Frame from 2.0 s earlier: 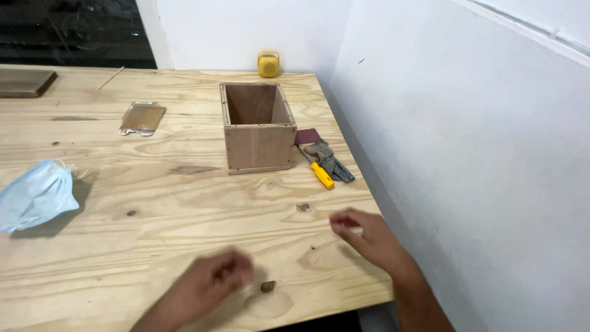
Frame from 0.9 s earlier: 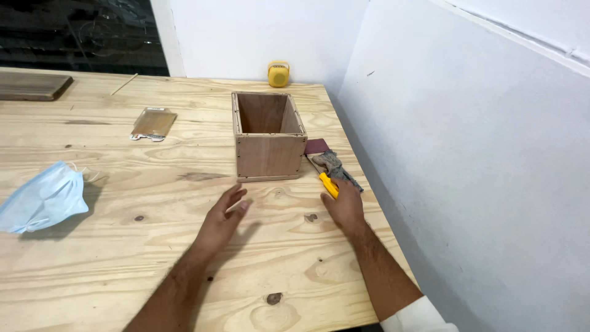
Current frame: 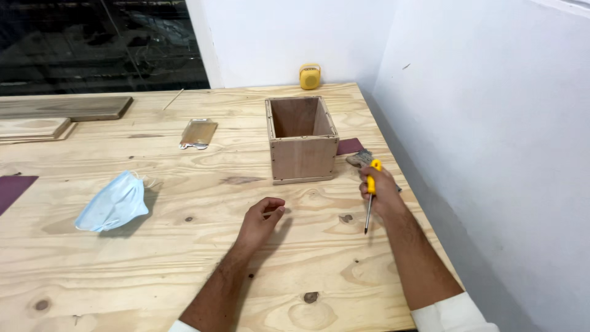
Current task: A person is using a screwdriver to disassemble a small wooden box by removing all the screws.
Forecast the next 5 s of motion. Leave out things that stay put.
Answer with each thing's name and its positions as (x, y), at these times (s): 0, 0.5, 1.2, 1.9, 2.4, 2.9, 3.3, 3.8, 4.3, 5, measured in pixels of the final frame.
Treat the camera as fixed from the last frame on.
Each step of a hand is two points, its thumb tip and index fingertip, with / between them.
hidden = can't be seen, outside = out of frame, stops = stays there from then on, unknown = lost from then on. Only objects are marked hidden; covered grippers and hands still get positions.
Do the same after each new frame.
yellow-handled screwdriver: (371, 193) (350, 199) (347, 192) (381, 155) (377, 154) (386, 197) (383, 193) (388, 176) (340, 148) (313, 140)
small wooden box: (301, 141) (301, 141) (299, 142) (316, 171) (322, 179) (314, 178) (311, 189) (328, 195) (327, 188) (327, 188)
small dark screw: hidden hidden hidden (270, 142) (274, 138) (270, 135) (263, 170) (297, 203) (303, 193) (305, 189)
small dark screw: hidden hidden hidden (276, 166) (279, 155) (294, 170) (306, 183) (324, 202) (330, 186) (330, 186)
left hand: (283, 209)/(284, 203) (284, 208)/(283, 200) (278, 171)/(273, 159) (290, 191)/(277, 173) (292, 173)/(277, 164) (278, 144)/(271, 135) (289, 181)/(276, 172) (325, 212)/(311, 207) (326, 200)/(313, 196) (329, 197)/(315, 195)
right hand: (362, 169)/(366, 169) (335, 180)/(338, 167) (327, 165)/(333, 161) (359, 156)/(367, 156) (357, 152)/(364, 154) (355, 174)/(362, 175) (360, 167)/(364, 165) (374, 141)/(378, 150) (363, 90)/(347, 110) (303, 89)/(300, 101)

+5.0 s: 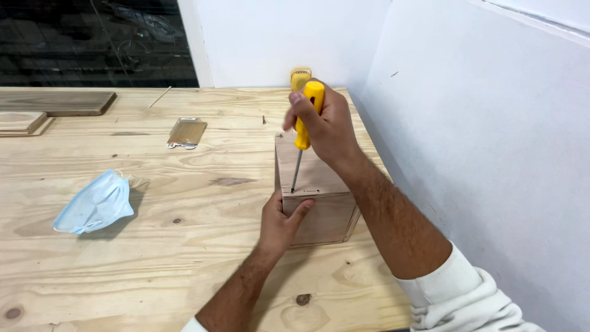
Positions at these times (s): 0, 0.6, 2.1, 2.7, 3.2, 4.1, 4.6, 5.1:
yellow-handled screwdriver: (302, 143) (295, 147) (299, 136) (299, 138) (304, 138) (298, 139) (300, 135) (294, 133)
left hand: (316, 200)/(302, 197) (301, 202)/(302, 200) (297, 168)/(306, 166) (303, 172)/(303, 166) (302, 173)/(307, 168) (301, 171)/(313, 166) (301, 173)/(306, 169) (290, 123)/(308, 115)
right hand: (294, 92)/(290, 104) (286, 69)/(286, 109) (289, 95)/(294, 93) (278, 103)/(302, 101) (287, 108)/(295, 89) (284, 105)/(280, 73) (292, 100)/(291, 75) (288, 105)/(289, 68)

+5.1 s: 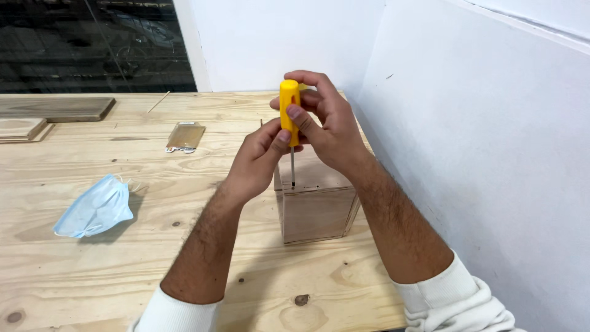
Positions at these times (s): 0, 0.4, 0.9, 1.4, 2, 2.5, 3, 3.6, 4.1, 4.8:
yellow-handled screwdriver: (291, 137) (296, 135) (295, 131) (298, 132) (293, 129) (302, 128) (300, 130) (306, 130) (302, 125) (335, 125)
left hand: (288, 128)/(305, 120) (299, 127)/(304, 113) (300, 127)/(312, 127) (307, 140)/(296, 134) (292, 124)/(307, 127) (305, 138)/(302, 129) (312, 137)/(302, 122) (297, 187)/(296, 187) (300, 187)/(286, 188) (244, 174)/(246, 174)
right hand: (284, 111)/(285, 76) (285, 104)/(294, 71) (299, 92)/(291, 67) (285, 99)/(294, 66) (291, 99)/(290, 67) (316, 95)/(302, 51) (279, 108)/(300, 64) (320, 110)/(313, 62) (292, 98)/(311, 60) (347, 91)/(354, 61)

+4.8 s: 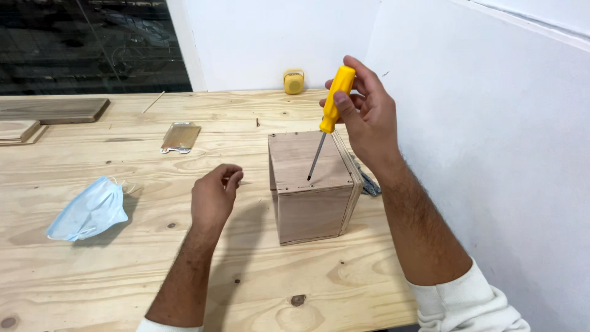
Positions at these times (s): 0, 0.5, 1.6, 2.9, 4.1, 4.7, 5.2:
yellow-handled screwdriver: (327, 124) (324, 135) (318, 143) (315, 144) (317, 145) (318, 144) (309, 148)
left hand: (238, 174)/(241, 174) (233, 200)/(231, 188) (319, 176)/(322, 173) (320, 178)/(305, 183) (319, 186)/(310, 183) (321, 181)/(303, 184) (320, 184)/(311, 180)
right hand: (339, 90)/(346, 59) (331, 108)/(335, 73) (323, 107)/(312, 87) (308, 59)/(319, 108) (307, 81)/(327, 114) (314, 76)/(308, 109) (292, 83)/(315, 120)

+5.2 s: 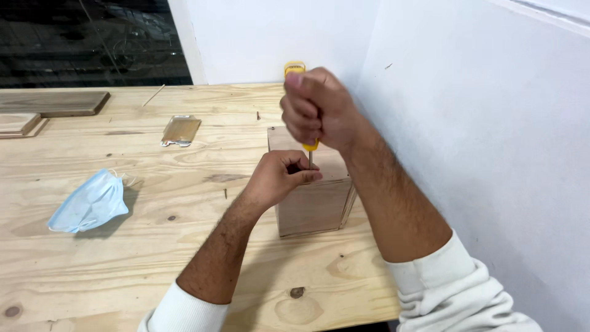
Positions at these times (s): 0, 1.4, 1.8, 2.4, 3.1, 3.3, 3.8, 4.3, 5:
yellow-handled screwdriver: (311, 141) (313, 141) (311, 142) (324, 144) (312, 147) (315, 149) (313, 142) (316, 146) (313, 136)
left hand: (321, 178)/(313, 175) (322, 182)/(317, 177) (321, 182)/(315, 178) (322, 182)/(319, 175) (316, 179)/(318, 174) (318, 159)/(328, 158) (320, 148)/(331, 146) (321, 153)/(331, 155) (318, 142)/(326, 140)
right hand: (293, 75)/(316, 113) (310, 70)/(304, 112) (295, 74)/(286, 114) (321, 78)/(329, 119) (293, 87)/(318, 124) (292, 93)/(320, 131) (302, 55)/(320, 117) (289, 96)/(322, 132) (311, 61)/(304, 109)

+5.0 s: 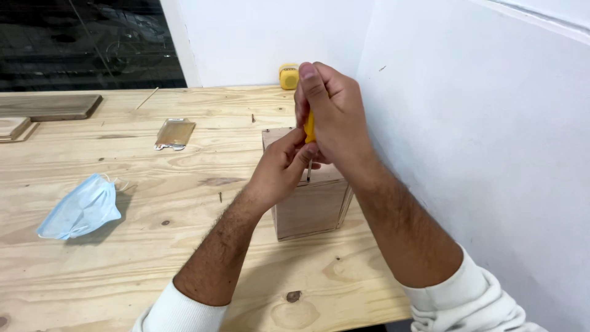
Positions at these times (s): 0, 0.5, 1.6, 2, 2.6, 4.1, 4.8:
yellow-handled screwdriver: (310, 137) (302, 135) (318, 146) (315, 145) (314, 137) (304, 138) (305, 132)
left hand: (315, 143)/(323, 141) (315, 144)/(317, 147) (317, 147)/(335, 150) (320, 148)/(328, 156) (316, 143)/(326, 137) (310, 142)/(320, 129) (309, 134)/(322, 126)
right hand: (307, 61)/(301, 110) (295, 61)/(291, 110) (295, 88)/(327, 121) (290, 81)/(319, 128) (295, 63)/(312, 111) (284, 57)/(295, 105) (296, 96)/(286, 81)

